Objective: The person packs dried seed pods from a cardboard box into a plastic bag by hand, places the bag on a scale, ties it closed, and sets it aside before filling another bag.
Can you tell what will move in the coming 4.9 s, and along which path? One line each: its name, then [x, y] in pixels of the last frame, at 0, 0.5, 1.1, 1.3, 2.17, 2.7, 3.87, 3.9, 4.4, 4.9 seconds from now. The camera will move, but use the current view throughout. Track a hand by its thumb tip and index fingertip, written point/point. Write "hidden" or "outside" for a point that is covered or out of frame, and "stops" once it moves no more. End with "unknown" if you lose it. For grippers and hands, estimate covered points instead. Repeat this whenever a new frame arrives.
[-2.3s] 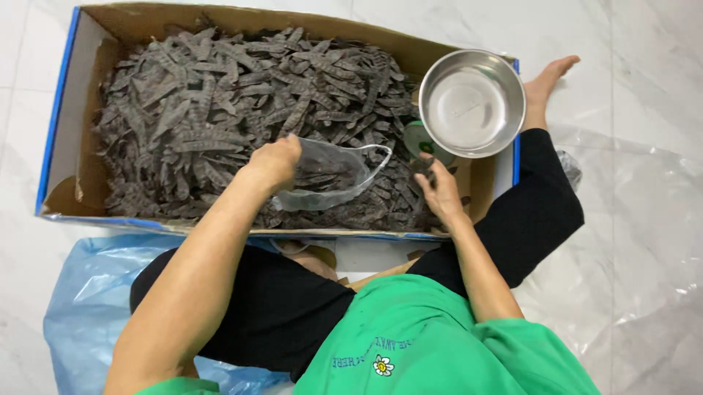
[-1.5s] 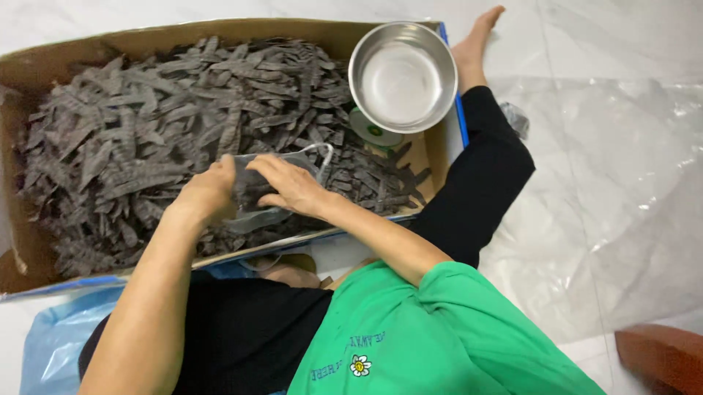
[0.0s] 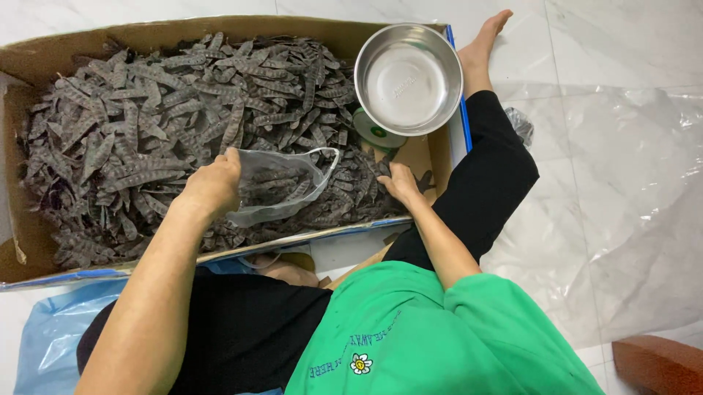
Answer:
handful of dried seed pods: [383, 173] [373, 130] [283, 161] [278, 174] hidden hidden hidden hidden hidden hidden
right hand: [378, 179]/[385, 171] [369, 150]/[365, 139] [288, 171]/[289, 163] [293, 179]/[286, 165] [390, 191]/[406, 178] [390, 155]/[390, 163] [412, 170]/[414, 157] [409, 169]/[412, 160] [388, 210]/[384, 177] [389, 210]/[385, 195]

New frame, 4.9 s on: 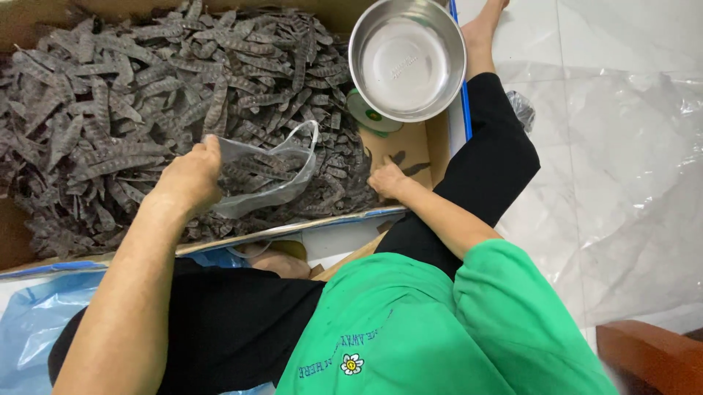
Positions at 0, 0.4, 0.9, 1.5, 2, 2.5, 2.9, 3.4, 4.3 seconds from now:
clear plastic bag: [261, 176] [267, 175] [268, 168] [260, 176] [251, 177] [269, 176] [273, 165] [248, 154] [252, 148]
handful of dried seed pods: hidden [378, 166] [350, 113] [269, 146] [256, 161] hidden hidden hidden hidden
left hand: [209, 191]/[207, 141] [215, 187]/[212, 144] [215, 183]/[217, 141] [220, 193]/[220, 142] [220, 196]/[214, 148] [240, 186]/[222, 128] [244, 175]/[206, 97] [187, 169]/[214, 117] [199, 154]/[206, 144]
right hand: [382, 200]/[379, 185] [381, 169]/[377, 153] [350, 122]/[346, 101] [276, 158]/[275, 144] [270, 181]/[261, 144] [296, 162]/[297, 146] [354, 192]/[359, 145] [361, 197]/[362, 173] [334, 165]/[342, 159]

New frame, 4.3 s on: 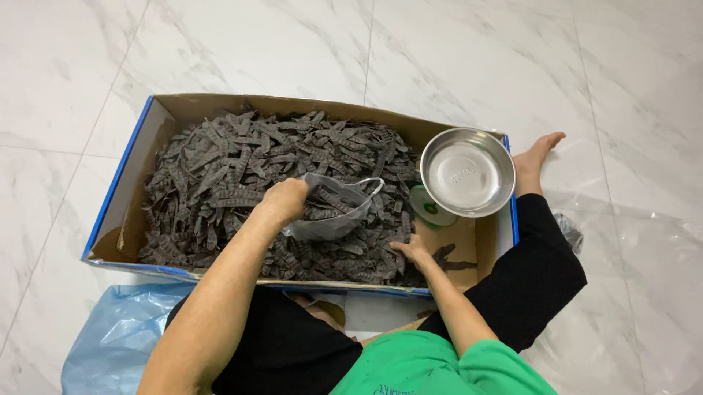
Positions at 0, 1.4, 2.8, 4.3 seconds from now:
clear plastic bag: [332, 208] [328, 206] [326, 200] [317, 198]
handful of dried seed pods: [400, 239] [362, 159] hidden hidden
left hand: [293, 205]/[299, 199] [293, 217]/[296, 188] [294, 206]/[292, 173] [285, 203]/[279, 173]
right hand: [387, 241]/[393, 238] [354, 170]/[354, 163] [370, 232]/[370, 226] [382, 217]/[390, 206]

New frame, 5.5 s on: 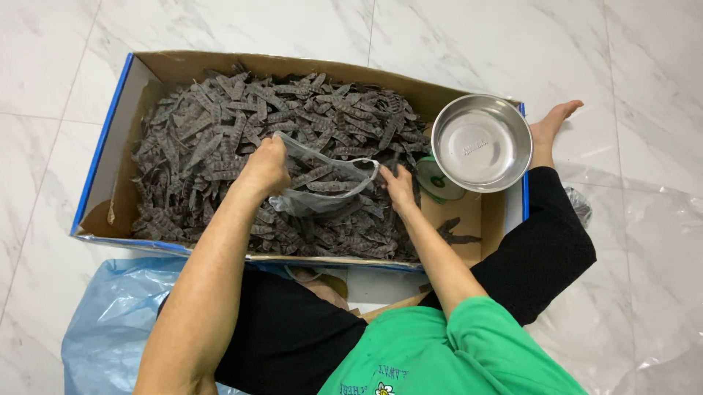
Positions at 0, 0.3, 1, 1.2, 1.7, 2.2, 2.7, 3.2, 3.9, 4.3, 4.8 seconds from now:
clear plastic bag: [321, 181] [319, 181] [322, 181] [323, 180] [313, 186] [320, 185] [328, 197] [314, 215] [316, 215] [315, 215] [304, 221]
handful of dried seed pods: [392, 166] [395, 130] [367, 116] [363, 116] [308, 174] hidden hidden hidden hidden hidden hidden
handful of dried seed pods: hidden hidden hidden hidden hidden [349, 125] [333, 146] [329, 150] [328, 156] [326, 155] [302, 197]
left hand: [280, 182]/[274, 144] [279, 179]/[275, 141] [285, 183]/[280, 148] [285, 185]/[280, 148] [282, 193]/[274, 155] [281, 193]/[274, 153] [307, 222]/[309, 174] [275, 217]/[281, 172] [274, 210]/[282, 174] [275, 210]/[283, 179] [282, 216]/[284, 188]
right hand: [382, 166]/[382, 169] [390, 138]/[391, 133] [363, 125]/[369, 119] [352, 127]/[351, 121] [319, 184]/[308, 167] [341, 132]/[352, 122] [343, 156]/[347, 144] [330, 154]/[334, 145] [335, 162]/[337, 157] [334, 165]/[328, 148] [302, 209]/[302, 198]

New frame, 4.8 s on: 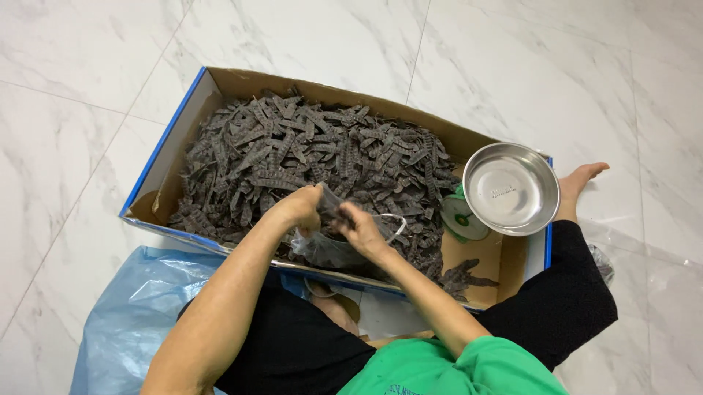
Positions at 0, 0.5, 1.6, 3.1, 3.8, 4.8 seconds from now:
handful of dried seed pods: hidden hidden hidden [381, 154] [346, 216] hidden
right hand: [333, 224]/[334, 214] [364, 206]/[361, 197] [394, 221]/[388, 205] [389, 165]/[384, 157] [347, 224]/[348, 211] [395, 212]/[385, 191]

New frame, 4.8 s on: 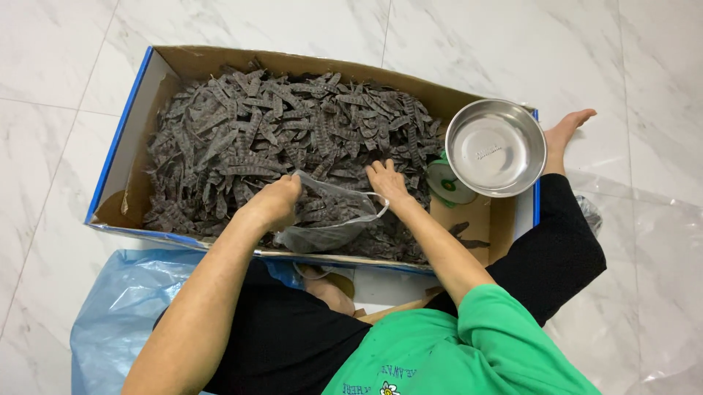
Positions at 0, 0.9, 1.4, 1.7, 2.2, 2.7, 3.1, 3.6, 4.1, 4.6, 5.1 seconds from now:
handful of dried seed pods: hidden [372, 177] [380, 150] [380, 125] [340, 160] [324, 177] [329, 211] hidden hidden hidden hidden
left hand: [283, 219]/[292, 189] [284, 218]/[294, 180] [283, 214]/[294, 182] [285, 214]/[294, 187] [297, 211]/[299, 179] [311, 210]/[296, 180] [295, 206]/[296, 164] [286, 214]/[293, 173] [284, 209]/[292, 168] [287, 205]/[294, 174] [283, 210]/[293, 171]
right hand: [381, 187]/[368, 167] [379, 188]/[381, 176] [387, 157]/[391, 147] [386, 134]/[389, 120] [336, 167]/[341, 155] [329, 186]/[332, 176] [337, 222]/[334, 214] [354, 163]/[354, 154] [341, 191]/[345, 183] [310, 203]/[305, 187] [350, 181]/[357, 158]

